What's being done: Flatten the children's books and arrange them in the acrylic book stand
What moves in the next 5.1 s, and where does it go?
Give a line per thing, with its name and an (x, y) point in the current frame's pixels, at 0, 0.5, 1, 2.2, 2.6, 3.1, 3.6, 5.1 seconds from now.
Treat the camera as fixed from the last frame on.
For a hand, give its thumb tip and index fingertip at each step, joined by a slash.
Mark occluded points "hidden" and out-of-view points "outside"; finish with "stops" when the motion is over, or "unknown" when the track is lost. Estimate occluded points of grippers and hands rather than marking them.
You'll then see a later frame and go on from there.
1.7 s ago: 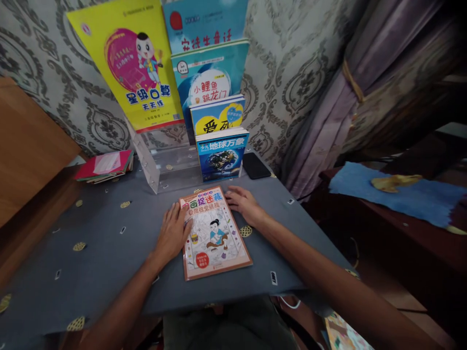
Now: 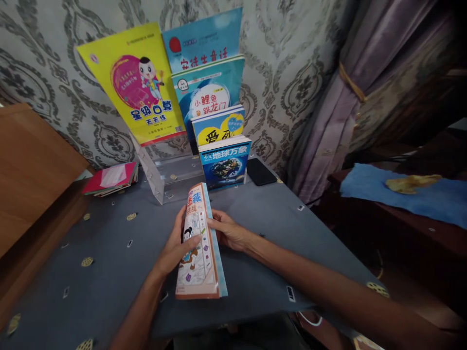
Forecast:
orange-bordered white picture book: (200, 240) (196, 242) (196, 245) (209, 238) (205, 232) (206, 234) (206, 233) (187, 254)
left hand: (200, 234)/(187, 205) (197, 234)/(185, 204) (197, 235)/(187, 204) (192, 224)/(180, 208) (177, 218)/(182, 211) (187, 226)/(186, 216) (186, 225)/(183, 214) (189, 217)/(195, 208)
right hand: (204, 222)/(192, 215) (207, 228)/(195, 218) (214, 234)/(197, 217) unknown

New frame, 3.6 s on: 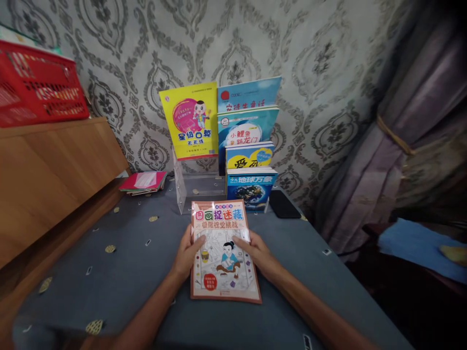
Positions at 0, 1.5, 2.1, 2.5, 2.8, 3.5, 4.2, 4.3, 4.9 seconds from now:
orange-bordered white picture book: (223, 249) (197, 267) (196, 256) (199, 256) (198, 257) (217, 254) stops
left hand: (206, 235)/(203, 226) (206, 231)/(212, 224) (229, 263)/(230, 253) (228, 256)/(231, 255) (228, 260)/(231, 256) (195, 248)/(195, 240) (243, 298)/(242, 282) (242, 296)/(241, 284) (239, 297)/(244, 288)
right hand: (232, 237)/(226, 232) (236, 241)/(241, 246) (237, 238)/(241, 244) (238, 233)/(237, 238) (235, 245)/(237, 254) (237, 239)/(231, 233) (236, 240)/(229, 237) (236, 241)/(228, 238) (232, 248)/(226, 243)

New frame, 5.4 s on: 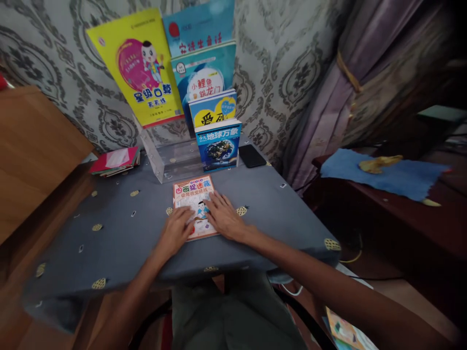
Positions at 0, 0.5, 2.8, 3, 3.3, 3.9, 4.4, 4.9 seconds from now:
orange-bordered white picture book: (198, 207) (194, 208) (196, 203) (194, 202) (187, 192) (172, 169) (139, 98) (141, 84)
left hand: (192, 220)/(196, 214) (175, 202)/(172, 197) (162, 213)/(166, 204) (164, 218)/(166, 206) (164, 198)/(168, 191) (159, 181)/(155, 170) (130, 117)/(117, 104) (134, 99)/(121, 89)

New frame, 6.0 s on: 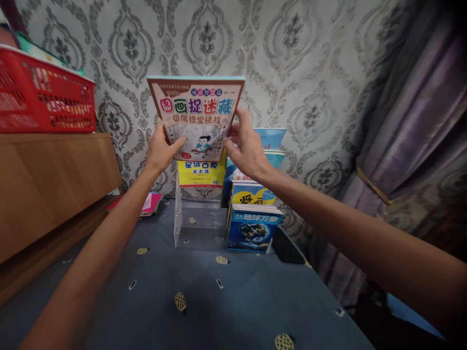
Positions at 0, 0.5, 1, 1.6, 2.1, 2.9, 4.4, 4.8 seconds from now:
orange-bordered white picture book: (198, 123) (201, 164) (201, 174) (200, 180) stops
right hand: (220, 139)/(225, 106) (222, 173)/(221, 148) (224, 178)/(221, 153) (219, 202)/(211, 184) (212, 203)/(206, 185) (209, 205)/(204, 188) (209, 217)/(203, 201) (206, 273)/(195, 266)

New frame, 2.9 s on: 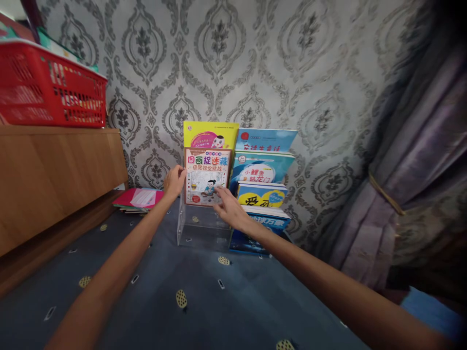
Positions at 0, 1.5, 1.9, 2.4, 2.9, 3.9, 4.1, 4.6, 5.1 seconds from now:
pink book with white text panel: (139, 198) (139, 198) (139, 198) (141, 199) (140, 200) (135, 245) (139, 262) (138, 265) (212, 321)
left hand: (185, 171)/(185, 174) (181, 174)/(182, 176) (164, 201)/(165, 200) (157, 211)/(152, 200) (153, 211)/(153, 208) (136, 264)/(136, 264) (144, 294)/(145, 285) (123, 261)/(120, 249) (171, 311)/(172, 288)
right hand: (214, 205)/(210, 187) (213, 216)/(208, 200) (208, 272)/(197, 264) (207, 283)/(200, 283) (206, 284)/(199, 284) (208, 290)/(199, 285) (208, 289)/(199, 284) (208, 291)/(198, 285) (194, 322)/(183, 305)

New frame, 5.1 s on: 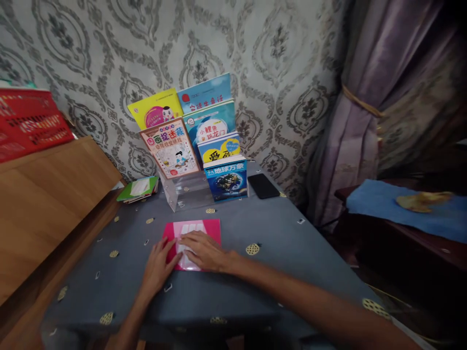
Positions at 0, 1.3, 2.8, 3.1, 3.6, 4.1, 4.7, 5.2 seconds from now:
pink book with white text panel: (191, 244) (220, 250) stops
left hand: (176, 252)/(175, 240) (198, 235)/(198, 227) (198, 236)/(201, 234) (198, 236)/(201, 234) (202, 237)/(205, 229) (205, 238)/(206, 229) (204, 238)/(207, 229) (205, 239)/(214, 229)
right hand: (185, 250)/(177, 244) (214, 243)/(212, 228) stops

